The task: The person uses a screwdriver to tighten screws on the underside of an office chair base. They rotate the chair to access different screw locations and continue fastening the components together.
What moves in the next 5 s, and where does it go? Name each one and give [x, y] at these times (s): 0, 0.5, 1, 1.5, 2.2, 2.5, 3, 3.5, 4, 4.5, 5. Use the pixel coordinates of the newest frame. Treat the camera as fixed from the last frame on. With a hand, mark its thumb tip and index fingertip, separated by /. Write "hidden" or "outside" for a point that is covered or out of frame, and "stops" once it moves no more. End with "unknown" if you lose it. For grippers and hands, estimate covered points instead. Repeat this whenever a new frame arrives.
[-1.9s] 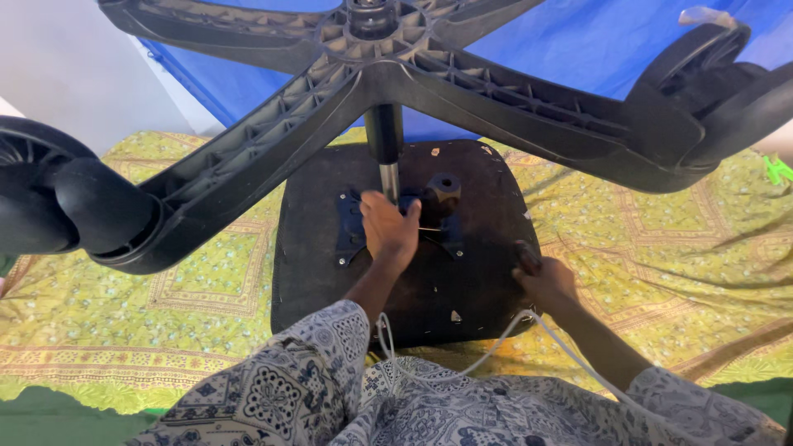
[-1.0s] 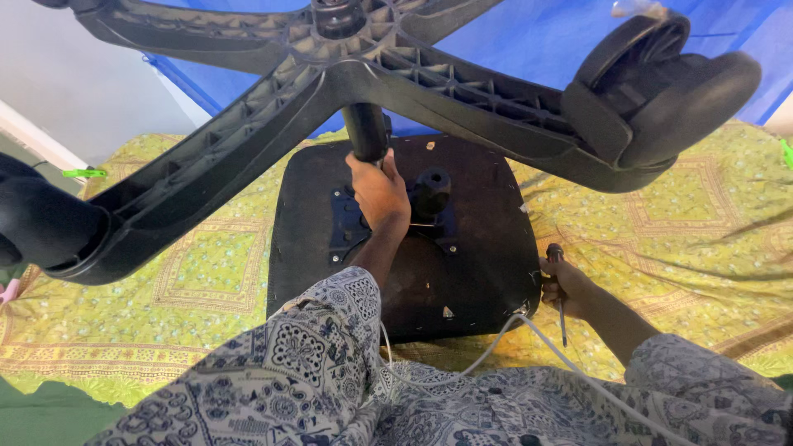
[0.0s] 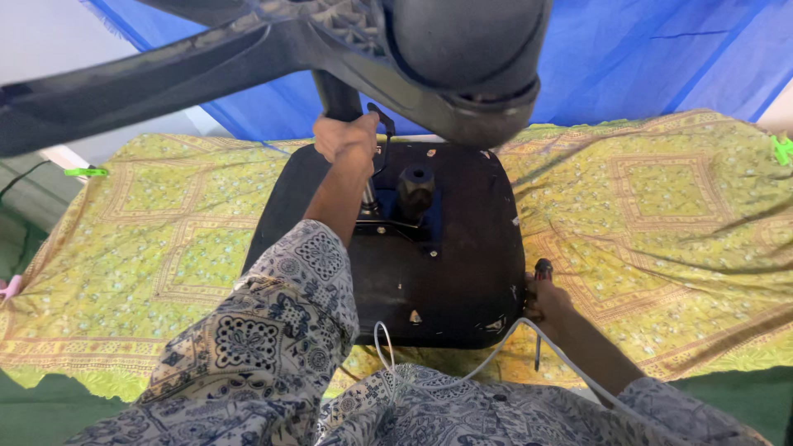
black office chair: [359, 167] [356, 181] [345, 178] [340, 181] [348, 175] [335, 175] stops
red-handled screwdriver: [543, 297] [525, 327] [507, 327] [492, 332] [521, 276] [511, 255] [476, 215] [456, 214] [464, 211] [462, 210] [458, 205]
left hand: [376, 116]/[348, 116] [337, 117]/[316, 118] [287, 161]/[264, 162] [319, 174]/[292, 176] [365, 175]/[330, 178] [385, 188]/[349, 199] [415, 220]/[396, 204] [414, 232]/[399, 211] [402, 244]/[407, 211] [397, 244]/[406, 215] [401, 245]/[404, 222]
right hand: [527, 276]/[525, 279] [507, 314]/[510, 319] [490, 324]/[490, 331] [463, 331]/[466, 345] [494, 282]/[503, 289] [485, 259]/[488, 255] [459, 219]/[465, 217] [441, 219]/[454, 212] [448, 211]/[463, 210] [448, 214]/[458, 206] [442, 205]/[456, 203]

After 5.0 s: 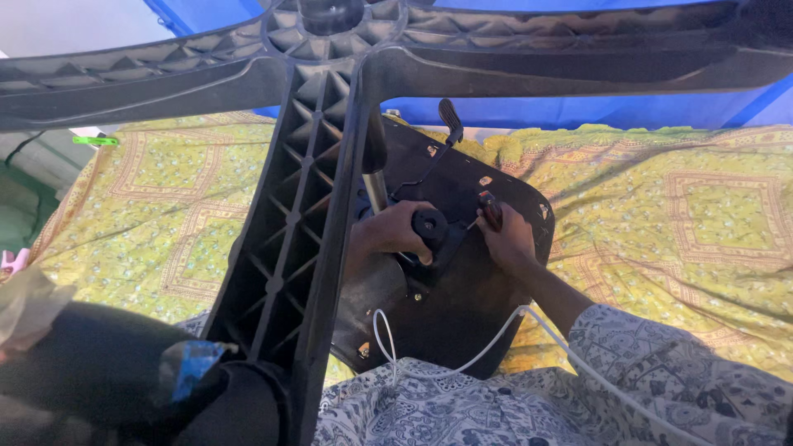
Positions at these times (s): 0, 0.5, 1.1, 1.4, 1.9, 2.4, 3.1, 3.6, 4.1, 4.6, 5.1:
red-handled screwdriver: [493, 216] [483, 218] [488, 219] [486, 209] [483, 215] [479, 224] [492, 197] [490, 170] [482, 171] stops
small silver screw: [472, 224] hidden hidden hidden hidden hidden [456, 223] [453, 224] [454, 224] [455, 224] [458, 230]
left hand: [433, 259]/[436, 232] [462, 214]/[453, 207] [473, 192]/[472, 171] [487, 247]/[473, 232] [467, 228]/[459, 218] [465, 224]/[458, 225] [457, 224]/[453, 228] [455, 225]/[451, 224] [456, 224]/[451, 225] [457, 226]/[452, 226] [477, 206]/[456, 185]
right hand: [476, 215]/[490, 212] [473, 225]/[481, 212] [468, 233]/[477, 212] [468, 226]/[474, 213] [471, 228]/[471, 213] [471, 229]/[465, 231] [484, 198]/[479, 174] [491, 170]/[513, 133] [479, 176]/[494, 141] [470, 181]/[482, 149] [471, 185]/[488, 156]

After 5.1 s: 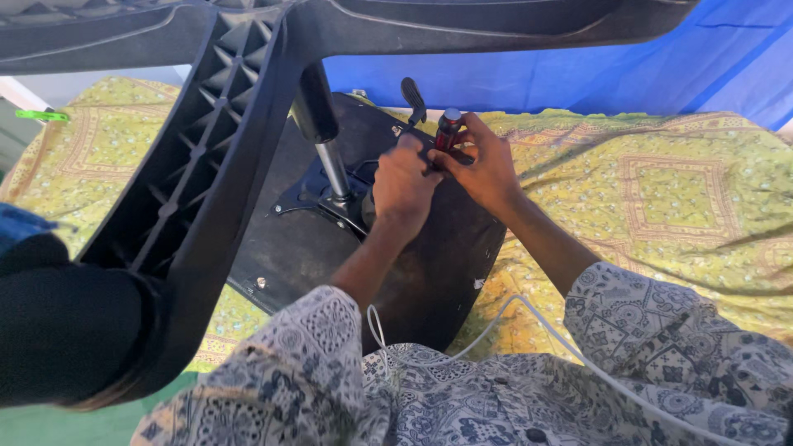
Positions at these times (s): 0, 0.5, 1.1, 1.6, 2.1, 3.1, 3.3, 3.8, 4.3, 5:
red-handled screwdriver: [442, 144] [435, 147] [437, 150] [433, 151] [436, 150] [433, 152] [431, 154] [431, 156] [441, 156] [435, 153]
left hand: [439, 179]/[419, 159] [440, 164]/[427, 146] [442, 174]/[428, 153] [450, 176]/[432, 157] [442, 177]/[430, 157] [443, 180]/[431, 159] [439, 177]/[432, 147] stops
right hand: [433, 156]/[449, 128] [420, 156]/[439, 126] [430, 145]/[451, 121] [426, 146]/[445, 121] [431, 150]/[451, 120] [432, 152]/[449, 125] [434, 153]/[433, 123] [433, 152]/[434, 130] [434, 155]/[440, 137] [432, 164]/[456, 149]

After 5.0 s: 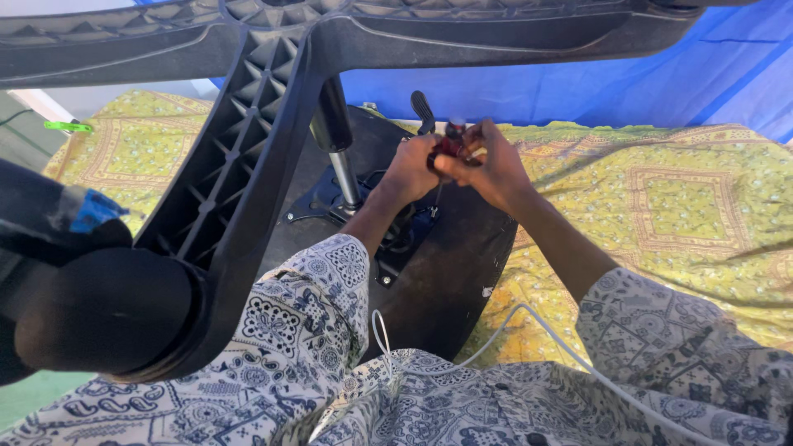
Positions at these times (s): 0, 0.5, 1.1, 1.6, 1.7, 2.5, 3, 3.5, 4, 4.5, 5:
red-handled screwdriver: [447, 152] [445, 153] [441, 136] [432, 136] [429, 135] [441, 150] [448, 149] [450, 150] [440, 147] [443, 150] [453, 152]
left hand: [450, 173]/[448, 151] [452, 170]/[457, 149] [450, 149]/[449, 133] [443, 150]/[439, 136] [443, 150]/[438, 136] [450, 163]/[445, 146] [455, 162]/[443, 148] [461, 165]/[447, 145] [439, 162]/[438, 139] [461, 165]/[445, 130] [462, 175]/[455, 140]
right hand: [445, 163]/[469, 148] [440, 211]/[443, 199] [438, 217]/[447, 208] [438, 214]/[442, 193] [439, 211]/[439, 196] [446, 190]/[446, 179] [445, 182]/[448, 179] [444, 184]/[445, 180] [446, 167]/[448, 126] [444, 149]/[456, 127] [439, 155]/[468, 139]

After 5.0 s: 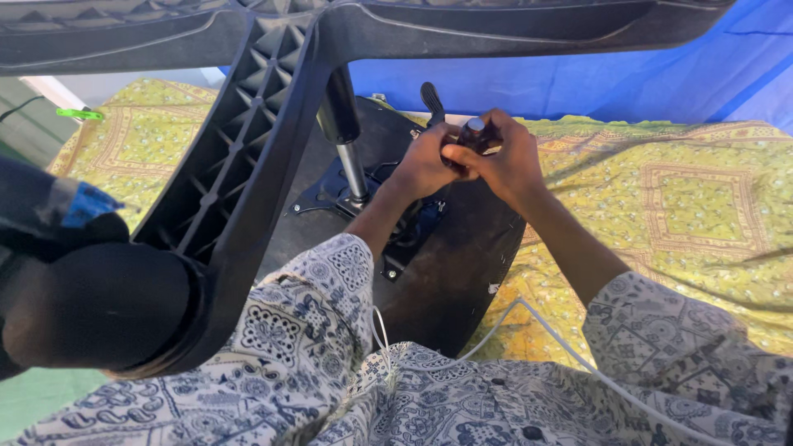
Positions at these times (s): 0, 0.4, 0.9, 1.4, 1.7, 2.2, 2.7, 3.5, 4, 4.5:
red-handled screwdriver: [461, 151] [457, 149] [450, 147] [461, 128] [453, 133] [453, 140] [457, 142] [454, 141] [461, 146] [460, 144]
left hand: [470, 175]/[463, 139] [461, 163]/[463, 128] [451, 156]/[458, 124] [470, 132]/[458, 122] [461, 135]/[452, 119] [461, 144]/[455, 124] [462, 153]/[455, 127] [459, 148]/[456, 125] [470, 159]/[454, 137] [472, 161]/[457, 138]
right hand: [447, 154]/[476, 138] [456, 143]/[452, 119] [463, 178]/[458, 155] [446, 206]/[451, 199] [447, 210]/[451, 200] [446, 211]/[456, 202] [448, 207]/[449, 198] stops

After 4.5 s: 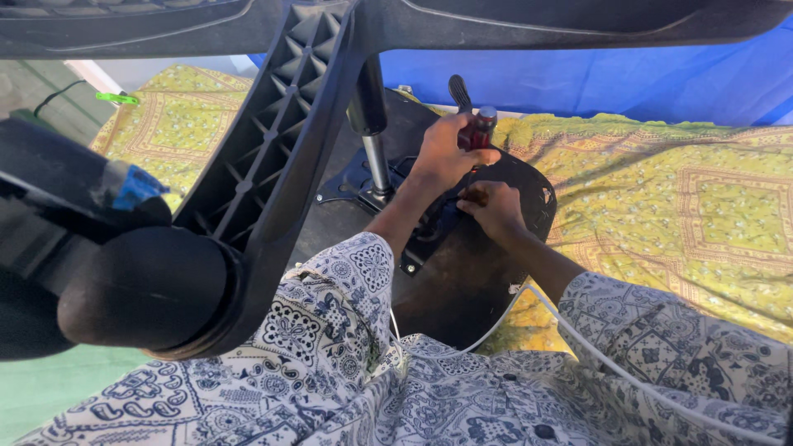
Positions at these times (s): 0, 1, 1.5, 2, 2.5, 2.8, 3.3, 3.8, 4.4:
left hand: [490, 159]/[475, 135] [487, 154]/[479, 124] [495, 148]/[485, 121] [487, 143]/[480, 120] [494, 138]/[489, 115] [502, 138]/[487, 117] [493, 140]/[487, 120] [496, 140]/[495, 115] [495, 135]/[494, 113]

